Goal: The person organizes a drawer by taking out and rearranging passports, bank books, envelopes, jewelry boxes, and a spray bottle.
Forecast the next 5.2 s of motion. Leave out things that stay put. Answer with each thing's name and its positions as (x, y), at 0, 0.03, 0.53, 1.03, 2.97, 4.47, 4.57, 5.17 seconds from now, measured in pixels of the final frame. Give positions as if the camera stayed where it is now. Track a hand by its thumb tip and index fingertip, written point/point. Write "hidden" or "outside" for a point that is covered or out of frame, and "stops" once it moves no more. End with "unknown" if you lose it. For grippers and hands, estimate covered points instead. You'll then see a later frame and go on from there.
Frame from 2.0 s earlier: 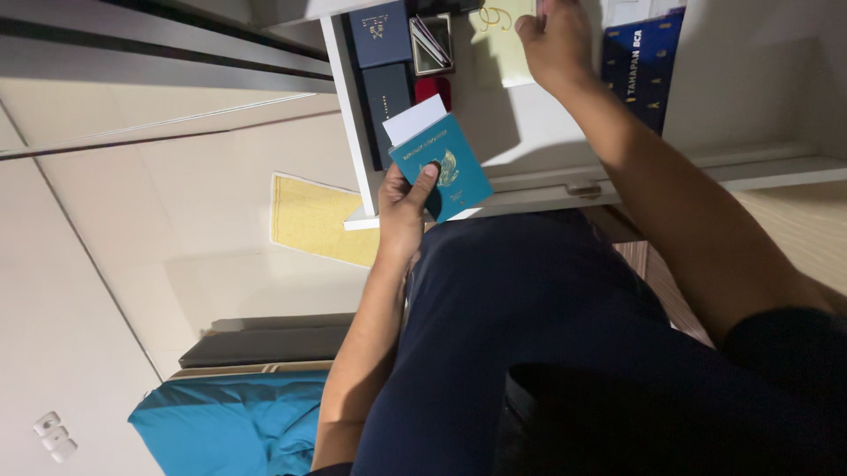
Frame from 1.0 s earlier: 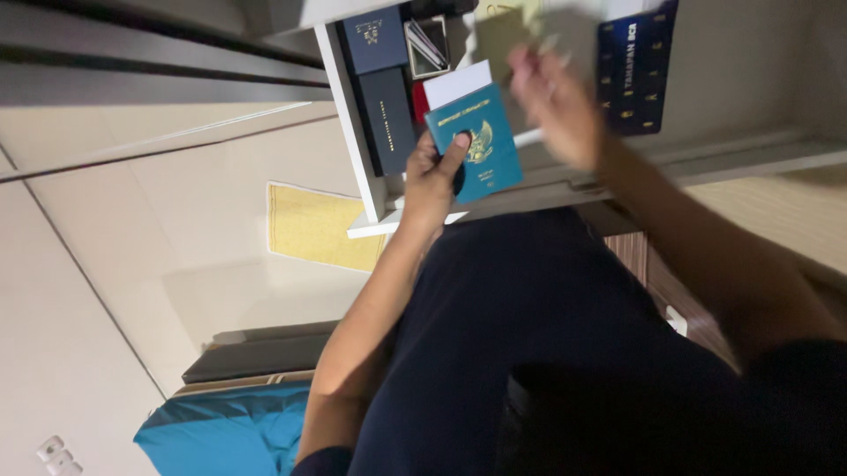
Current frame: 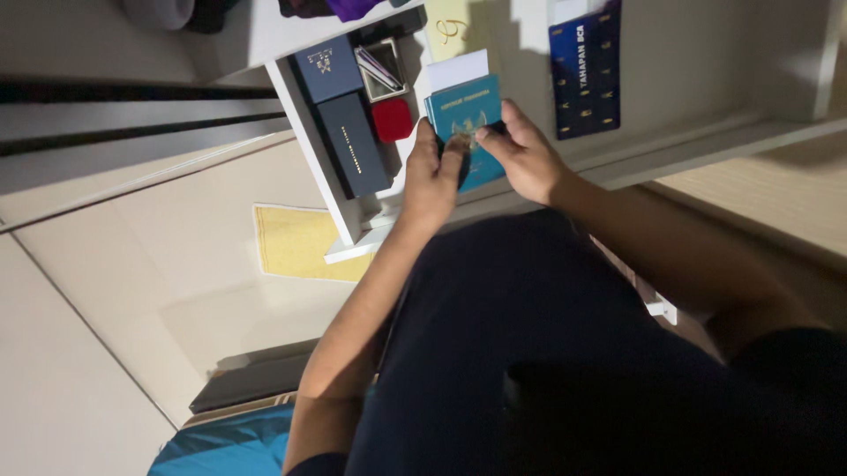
teal passport with white paper insert: (467, 130) (471, 132) (525, 20) (528, 26) (530, 9) (503, 111) (497, 123) (518, 147)
teal passport: hidden hidden hidden hidden hidden (614, 46) (610, 52) (641, 51)
blue Tahapan BCA bank book: (586, 71) (586, 71) (586, 71) (586, 71) (489, 133) (504, 56) stops
clear plastic sleeve with white and purple papers: (574, 9) (574, 9) hidden hidden (453, 66) (446, 49) stops
left hand: (460, 137)/(456, 125) (462, 137)/(458, 122) (477, 162)/(476, 149) (478, 163)/(475, 152) (459, 148)/(461, 139) (485, 119)/(500, 95) (482, 121)/(506, 103) (522, 165)/(510, 93)
right hand: (479, 134)/(471, 110) (485, 132)/(478, 110) (550, 0)/(545, 11) unknown

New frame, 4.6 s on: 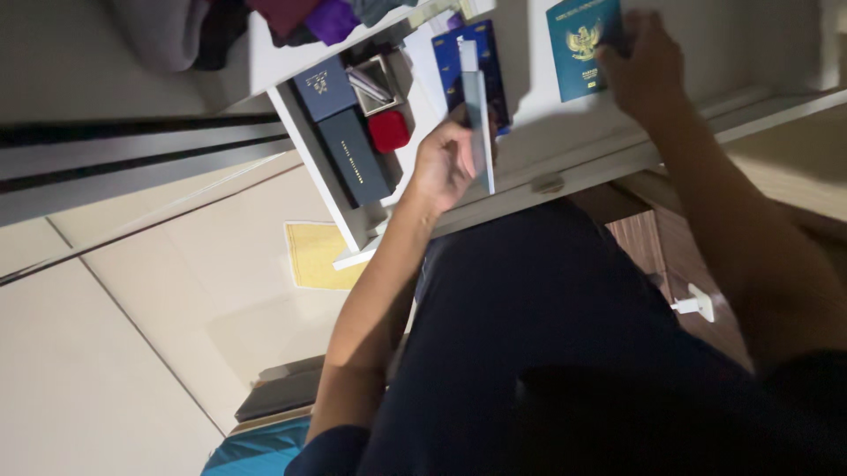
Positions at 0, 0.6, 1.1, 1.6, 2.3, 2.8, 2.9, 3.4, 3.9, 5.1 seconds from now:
teal passport with white paper insert: (478, 126) (493, 146) (494, 151) (485, 154) (511, 155) (494, 151) (485, 147) (492, 138) (483, 131) (474, 122)
teal passport: (585, 45) (564, 44) (564, 44) (564, 44) (564, 44) (564, 44) (564, 44) (564, 44) (564, 44) (567, 57)
left hand: (465, 125)/(488, 105) (496, 164)/(489, 95) (472, 152)/(479, 102) (439, 143)/(468, 122) (482, 168)/(481, 98) (448, 149)/(467, 110) (430, 134)/(467, 122) (466, 131)/(474, 109) (454, 127)/(459, 107) (457, 121)/(463, 121)
right hand: (602, 42)/(629, 14) (510, 117)/(502, 57) (524, 88)/(506, 31) (532, 106)/(517, 119) (527, 94)/(508, 98) (526, 107)/(507, 63) (529, 100)/(509, 63) (510, 73)/(503, 70) (516, 94)/(496, 72) (581, 46)/(609, 34)

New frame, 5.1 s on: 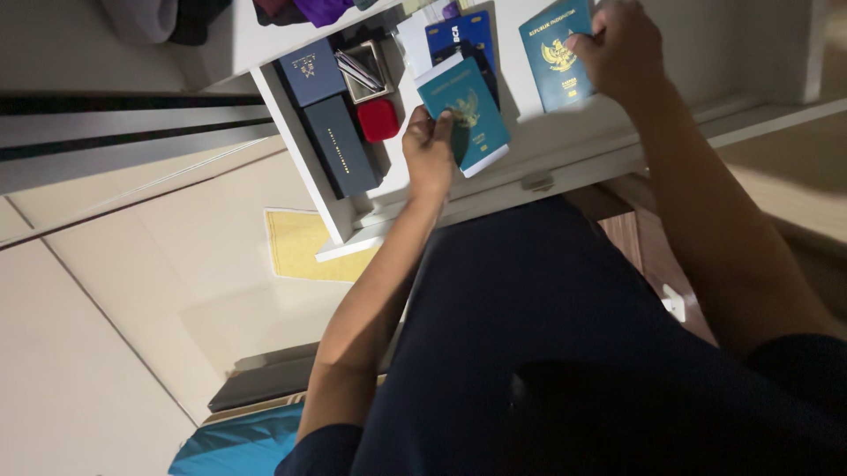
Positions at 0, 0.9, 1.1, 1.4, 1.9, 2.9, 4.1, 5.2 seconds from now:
teal passport with white paper insert: (464, 115) (510, 79) (546, 27) outside outside stops
teal passport: (561, 54) (533, 74) hidden hidden hidden hidden hidden hidden
blue Tahapan BCA bank book: (461, 40) (461, 40) (469, 60) (466, 71) (465, 65) (446, 39) (546, 30) (492, 55)
clear plastic sleeve with white and purple papers: (416, 40) (416, 40) (416, 40) (418, 54) (418, 49) (474, 102) (453, 76) (493, 106)
left hand: (447, 113)/(453, 114) (498, 74)/(500, 66) (497, 89)/(485, 85) (453, 105)/(415, 106) (452, 101)/(430, 103) (448, 106)/(460, 109) (442, 116)/(448, 97) (471, 91)/(480, 79)
right hand: (574, 44)/(602, 34) (535, 90)/(532, 80) (566, 32)/(563, 25) outside unknown

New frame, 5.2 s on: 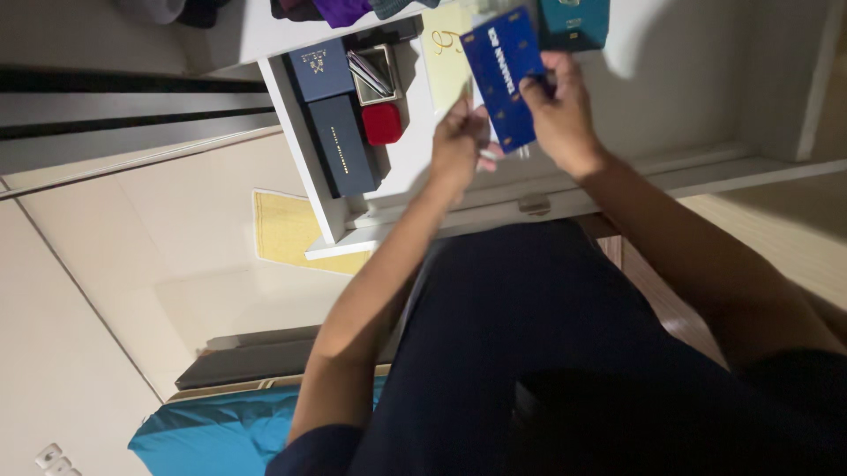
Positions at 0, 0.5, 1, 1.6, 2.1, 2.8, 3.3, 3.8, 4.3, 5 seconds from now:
teal passport with white paper insert: (574, 22) (574, 22) (574, 22) (574, 22) (564, 24) (552, 26) (582, 35) (637, 79) (667, 49) (667, 49)
blue Tahapan BCA bank book: (507, 79) (429, 135) (415, 132) (461, 117) (463, 98) (448, 209) (444, 206) (463, 191) (466, 163) (440, 150)
pale yellow envelope: (446, 53) (446, 53) (434, 91) (442, 111) (502, 114) (438, 103) (420, 132) (590, 168) (641, 199) (473, 13)
clear plastic sleeve with white and purple papers: (500, 126) (434, 75) (412, 65) (508, 98) (543, 105) (453, 137) (449, 135) (504, 125) (533, 102) (487, 7)
left hand: (480, 107)/(491, 96) (427, 160)/(431, 156) (410, 160)/(416, 151) (452, 135)/(442, 132) (455, 135)/(466, 110) (440, 152)/(440, 147) (435, 148)/(437, 144) (481, 130)/(482, 114) (477, 122)/(470, 128) (430, 157)/(437, 151)
right hand: (525, 82)/(529, 64) (482, 40)/(507, 14) (482, 48)/(484, 44) (503, 103)/(488, 96) (575, 96)/(568, 83) (541, 35)/outside (607, 21)/(621, 19) (632, 72)/(666, 49) (587, 80)/(584, 64) outside

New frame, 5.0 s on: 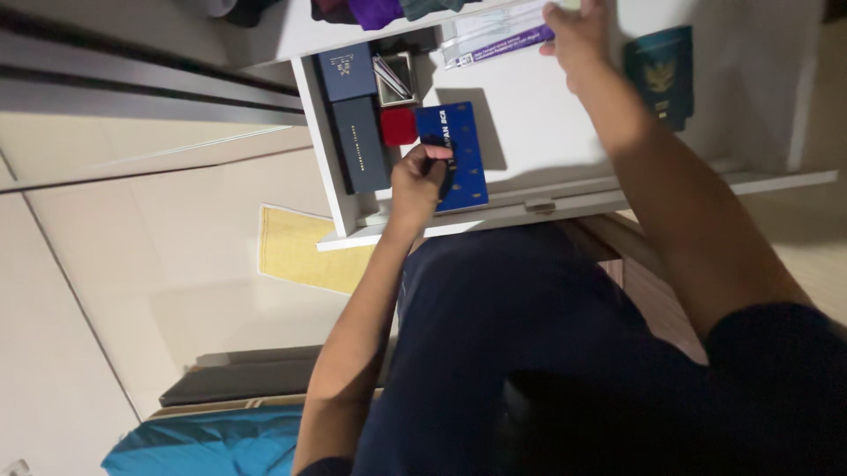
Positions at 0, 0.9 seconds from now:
blue Tahapan BCA bank book: (453, 155) (496, 57)
clear plastic sleeve with white and purple papers: (500, 36) (452, 47)
left hand: (443, 161)/(450, 155) (456, 148)/(450, 129)
right hand: (548, 11)/outside (515, 55)/(513, 42)

